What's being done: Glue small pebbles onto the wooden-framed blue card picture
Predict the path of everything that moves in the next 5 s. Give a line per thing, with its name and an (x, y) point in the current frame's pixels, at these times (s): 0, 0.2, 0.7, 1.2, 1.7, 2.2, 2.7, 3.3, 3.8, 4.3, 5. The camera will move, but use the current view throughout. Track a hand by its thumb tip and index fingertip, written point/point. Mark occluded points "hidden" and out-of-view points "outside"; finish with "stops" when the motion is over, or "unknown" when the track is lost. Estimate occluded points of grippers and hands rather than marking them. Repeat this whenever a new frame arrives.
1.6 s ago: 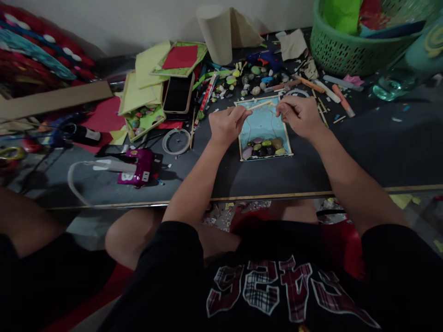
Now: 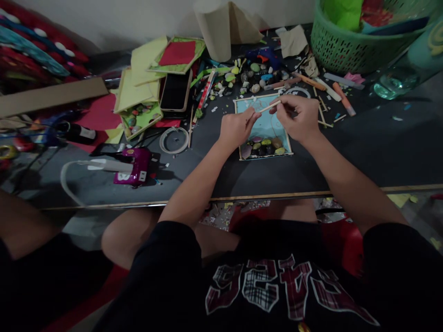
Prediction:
thin wooden stick: (260, 112) (262, 113) (257, 105) (253, 103) (261, 110) (261, 107) (262, 107) (262, 109) (260, 111) stops
thin wooden stick: (308, 118) (309, 116) (321, 108) (295, 106) (297, 117) (302, 119) (301, 121) (300, 123) (297, 123) stops
left hand: (260, 114)/(252, 122) (263, 116)/(254, 123) (256, 107)/(252, 125) (264, 119)/(263, 107) (261, 112)/(261, 110) (261, 108)/(261, 105) (261, 107)/(262, 105) (260, 106)/(263, 111) (256, 109)/(259, 116) (258, 110)/(258, 115) (256, 111)/(254, 116)
right hand: (273, 105)/(267, 108) (273, 108)/(271, 111) (286, 99)/(281, 102) (281, 111)/(275, 80) (269, 114)/(266, 106) (271, 110)/(270, 109) (269, 108)/(270, 110) (266, 110)/(270, 111) (266, 112)/(268, 114) stops

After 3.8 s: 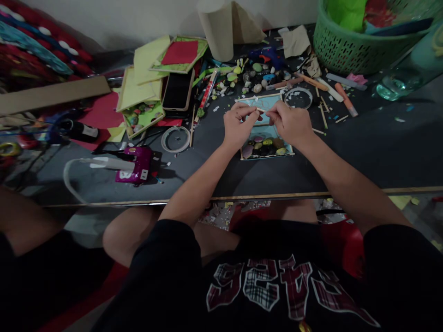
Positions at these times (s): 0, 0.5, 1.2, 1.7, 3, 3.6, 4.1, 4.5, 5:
thin wooden stick: (262, 111) (262, 111) (260, 112) (260, 105) (259, 93) (261, 103) (257, 104) (258, 100) (261, 92)
thin wooden stick: (299, 124) (299, 124) (297, 124) (303, 121) (303, 89) (300, 109) (297, 114) (300, 108) (304, 102)
left hand: (258, 109)/(261, 116) (260, 110)/(260, 116) (258, 111)/(256, 116) (241, 96)/(243, 97) (240, 93)/(238, 90) (246, 102)/(245, 98) (242, 103)/(237, 107) (241, 94)/(237, 103) (222, 85)/(226, 96)
right hand: (268, 112)/(269, 114) (268, 114)/(270, 114) (266, 112)/(268, 116) (277, 103)/(273, 107) (294, 87)/(289, 93) (277, 103)/(277, 106) (276, 110)/(274, 112) (278, 102)/(278, 106) (285, 93)/(283, 104)

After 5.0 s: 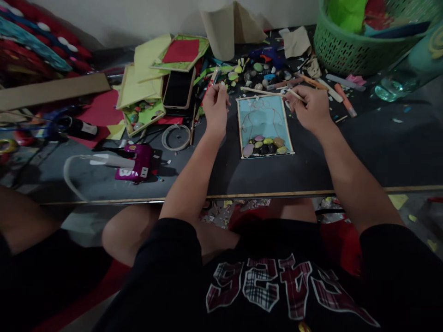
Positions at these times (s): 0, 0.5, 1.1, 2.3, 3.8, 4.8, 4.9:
thin wooden stick: (262, 91) (262, 97) (262, 104) (258, 106) stops
thin wooden stick: (305, 101) (304, 105) (304, 108) (298, 115) (302, 108) (306, 108) (306, 109)
left hand: (223, 84)/(227, 95) (247, 102)/(248, 97) (247, 104)/(246, 97) (239, 105)/(241, 108) (241, 108)/(241, 111) (234, 106)/(237, 106) (230, 101)/(233, 104)
right hand: (286, 92)/(284, 104) (280, 99)/(285, 109) (280, 103)/(281, 109) (277, 112)/(275, 113) (284, 105)/(278, 108) stops

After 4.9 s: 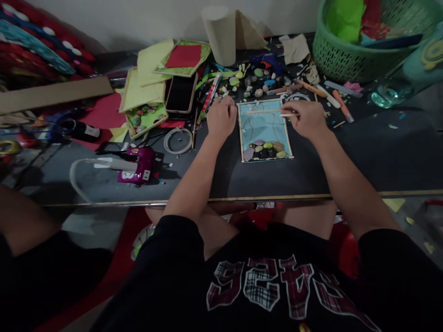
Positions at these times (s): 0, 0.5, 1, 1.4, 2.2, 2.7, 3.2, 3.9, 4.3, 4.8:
thin wooden stick: (260, 113) (256, 112) (263, 106) (265, 112) (246, 129) (246, 130) (244, 124) (228, 118) (225, 116) (260, 127)
thin wooden stick: (305, 114) (304, 116) (308, 115) (303, 119) (298, 121) (297, 120) (298, 120) (332, 104) (326, 109) (283, 123)
left hand: (231, 105)/(234, 108) (252, 118)/(255, 106) (245, 111)/(246, 112) (256, 117)/(256, 113) (265, 122)/(263, 123) (266, 122)/(264, 125) (266, 119)/(266, 118) (247, 105)/(245, 107) (239, 103)/(240, 102) (259, 132)/(266, 123)
right hand: (282, 111)/(279, 111) (281, 113)/(277, 115) (285, 110)/(282, 107) (278, 115)/(275, 115) (275, 119)/(271, 123) (276, 119)/(272, 119) (277, 118)/(274, 116) (316, 100)/(316, 95) (301, 101)/(303, 102) (265, 129)/(259, 121)

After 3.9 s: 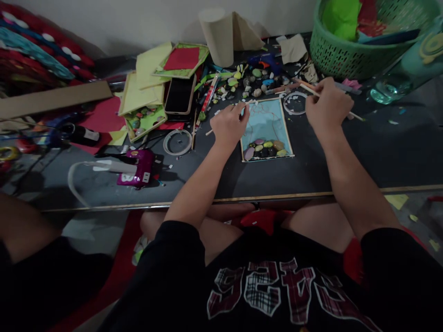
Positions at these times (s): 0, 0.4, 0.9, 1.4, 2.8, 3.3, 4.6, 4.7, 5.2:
thin wooden stick: (227, 119) (225, 117) (260, 127) (252, 113) (254, 79) stops
thin wooden stick: (331, 101) (326, 107) (283, 122) (276, 122) (255, 87) stops
left hand: (247, 105)/(244, 107) (238, 103)/(239, 102) (258, 131)/(265, 122) (251, 112)/(262, 116) (248, 135)/(245, 127) (215, 105)/(221, 88) (231, 115)/(238, 113) (232, 116)/(238, 114) (243, 127)/(240, 108)
right hand: (315, 99)/(315, 94) (300, 100)/(302, 101) (264, 128)/(259, 120) (262, 121)/(256, 113) (260, 112)/(259, 109) (247, 115)/(246, 111) (241, 127)/(240, 123) (241, 125)/(240, 124) (270, 99)/(271, 86)

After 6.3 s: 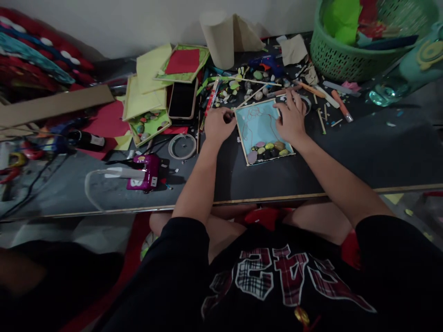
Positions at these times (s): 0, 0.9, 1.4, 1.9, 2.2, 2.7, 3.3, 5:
thin white tape roll: (300, 105) (300, 105) hidden hidden hidden hidden (288, 86) (293, 104)
left hand: (234, 116)/(232, 114) (236, 112)/(242, 104) (233, 113)/(237, 117) (233, 119)/(238, 120) (234, 121)/(239, 121) (231, 107)/(227, 108) (244, 112)/(244, 106) unknown
right hand: (276, 116)/(271, 107) (278, 117)/(278, 105) (279, 120)/(277, 106) (278, 120)/(276, 107) (279, 119)/(276, 107) (285, 116)/(283, 104) (288, 101)/(287, 100) (280, 108)/(282, 105)

